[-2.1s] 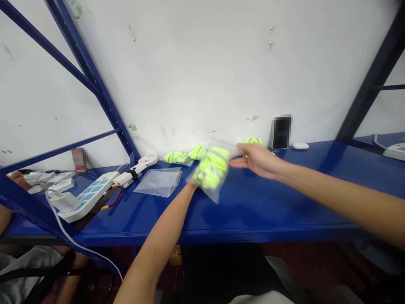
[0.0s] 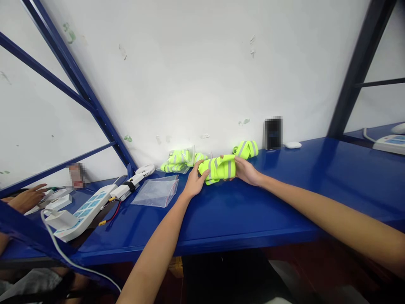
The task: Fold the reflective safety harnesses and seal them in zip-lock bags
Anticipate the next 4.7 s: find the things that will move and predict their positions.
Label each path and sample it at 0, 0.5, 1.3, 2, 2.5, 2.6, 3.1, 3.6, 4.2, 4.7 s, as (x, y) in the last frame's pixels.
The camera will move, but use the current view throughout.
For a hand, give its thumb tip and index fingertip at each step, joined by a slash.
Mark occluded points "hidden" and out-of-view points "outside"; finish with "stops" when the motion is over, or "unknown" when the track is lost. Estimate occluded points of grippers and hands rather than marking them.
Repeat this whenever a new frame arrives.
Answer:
neon reflective safety harness: (218, 169) (216, 179) (214, 184) (222, 201) (224, 214) (226, 214) (234, 216) (229, 218) stops
left hand: (208, 170)/(204, 161) (205, 169)/(202, 162) (200, 166)/(200, 159) (210, 171)/(209, 165) (201, 164)/(205, 168) (200, 164)/(209, 177) (212, 176)/(209, 164) (203, 165)/(205, 174) (216, 176)/(215, 166) (217, 176)/(213, 161)
right hand: (233, 155)/(219, 160) (224, 180)/(218, 157) (223, 169)/(220, 157) (228, 162)/(225, 177) (227, 179)/(216, 167) (227, 174)/(217, 167) (224, 170)/(221, 169) (227, 172)/(222, 152) (223, 168)/(220, 162) (223, 176)/(220, 169)

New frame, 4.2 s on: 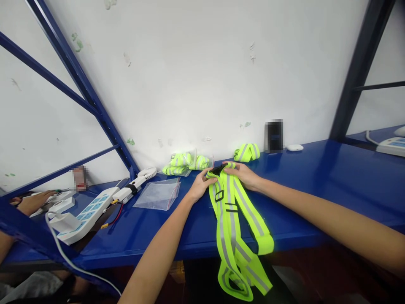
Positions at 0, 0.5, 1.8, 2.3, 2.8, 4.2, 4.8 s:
left hand: (218, 178)/(216, 169) (219, 179)/(214, 164) (214, 174)/(211, 171) (217, 175)/(217, 170) (213, 169)/(220, 169) (223, 180)/(224, 173) (227, 188)/(224, 172)
right hand: (224, 170)/(222, 165) (224, 179)/(222, 171) (219, 174)/(217, 163) (220, 178)/(217, 166) (224, 169)/(223, 159) (225, 164)/(226, 160) (225, 166)/(228, 158)

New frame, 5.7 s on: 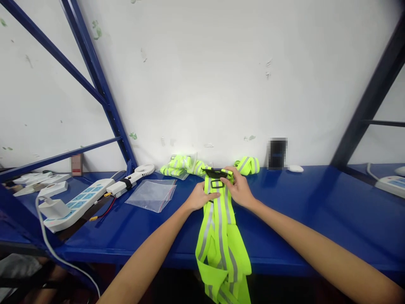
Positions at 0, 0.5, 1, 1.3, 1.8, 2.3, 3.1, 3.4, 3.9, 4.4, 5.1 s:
neon reflective safety harness: (220, 226) (220, 233) (221, 232) (221, 233) (224, 235) (221, 231) (215, 228) (215, 229) (215, 228) (218, 219) (222, 218)
left hand: (221, 195)/(220, 186) (219, 192)/(218, 184) (218, 193)/(218, 183) (215, 189)/(213, 183) (215, 195)/(215, 181) (212, 187)/(205, 173) (211, 191)/(208, 180) (214, 192)/(209, 182) (212, 192)/(209, 179) (207, 177)/(208, 173) (212, 190)/(211, 175)
right hand: (224, 178)/(223, 171) (228, 184)/(221, 180) (223, 187)/(220, 168) (220, 189)/(216, 180) (223, 183)/(218, 183) (220, 190)/(216, 178) (223, 185)/(216, 178) (222, 187)/(216, 180) (223, 185)/(218, 180) (224, 184)/(222, 176) (223, 186)/(224, 173)

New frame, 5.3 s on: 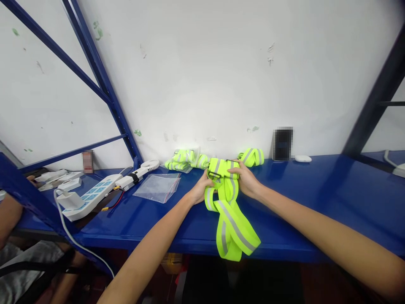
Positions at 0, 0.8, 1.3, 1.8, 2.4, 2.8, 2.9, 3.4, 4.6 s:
neon reflective safety harness: (227, 201) (227, 201) (220, 199) (220, 200) (221, 191) (226, 188) (227, 188) (221, 189) (221, 180)
left hand: (218, 184)/(218, 170) (227, 184)/(225, 178) (227, 185)/(224, 178) (224, 188)/(221, 179) (216, 173)/(220, 173) (223, 184)/(225, 179) (224, 183)/(227, 179) (211, 169)/(224, 170) (213, 172)/(211, 163)
right hand: (228, 171)/(231, 161) (227, 171)/(231, 161) (221, 173)/(227, 161) (224, 175)/(222, 165) (226, 171)/(228, 164) (229, 166)/(235, 160) (229, 168)/(233, 162) (232, 178)/(227, 171) (225, 180)/(221, 159)

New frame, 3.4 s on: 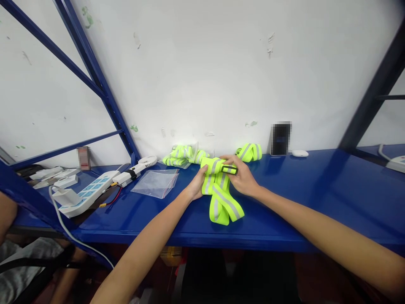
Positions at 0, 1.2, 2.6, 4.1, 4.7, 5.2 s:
neon reflective safety harness: (219, 184) (219, 175) (223, 167) (223, 177) (218, 179) (219, 182)
left hand: (208, 164)/(222, 165) (211, 168)/(209, 159) (221, 179)/(211, 159) (224, 185)/(218, 174) (218, 173)/(214, 177) (217, 172)/(214, 178)
right hand: (230, 173)/(224, 167) (223, 176)/(219, 155) (227, 160)/(226, 160) (225, 167)/(220, 168) (221, 175)/(216, 162) (220, 201)/(211, 172)

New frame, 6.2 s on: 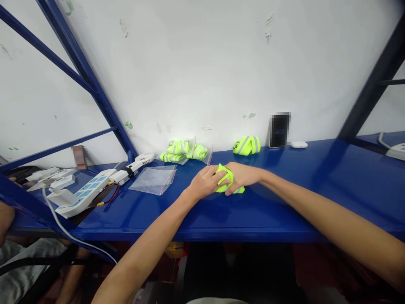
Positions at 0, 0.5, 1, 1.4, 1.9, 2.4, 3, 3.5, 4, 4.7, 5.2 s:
neon reflective safety harness: (227, 180) (232, 183) (222, 169) (218, 167) (223, 162) (220, 166) (223, 164) (222, 166) stops
clear zip-lock bag: (153, 180) (153, 180) (153, 180) (157, 177) (197, 170) (191, 174) (194, 174) (193, 174) (190, 177) stops
left hand: (228, 184)/(225, 174) (232, 187)/(230, 170) (220, 174)/(219, 160) (170, 178)/(162, 184) (217, 169)/(219, 170) (208, 159)/(214, 163) (221, 175)/(215, 157) (221, 177)/(218, 157) (217, 178)/(214, 155) (224, 178)/(219, 157) (221, 178)/(215, 157)
right hand: (227, 195)/(225, 185) (235, 197)/(232, 192) (227, 172)/(224, 170) (227, 169)/(218, 161) (227, 167)/(221, 157) (232, 167)/(221, 159) (235, 167)/(224, 158) (235, 164)/(222, 159) (230, 168)/(224, 165) (224, 177)/(218, 161) (224, 174)/(217, 163)

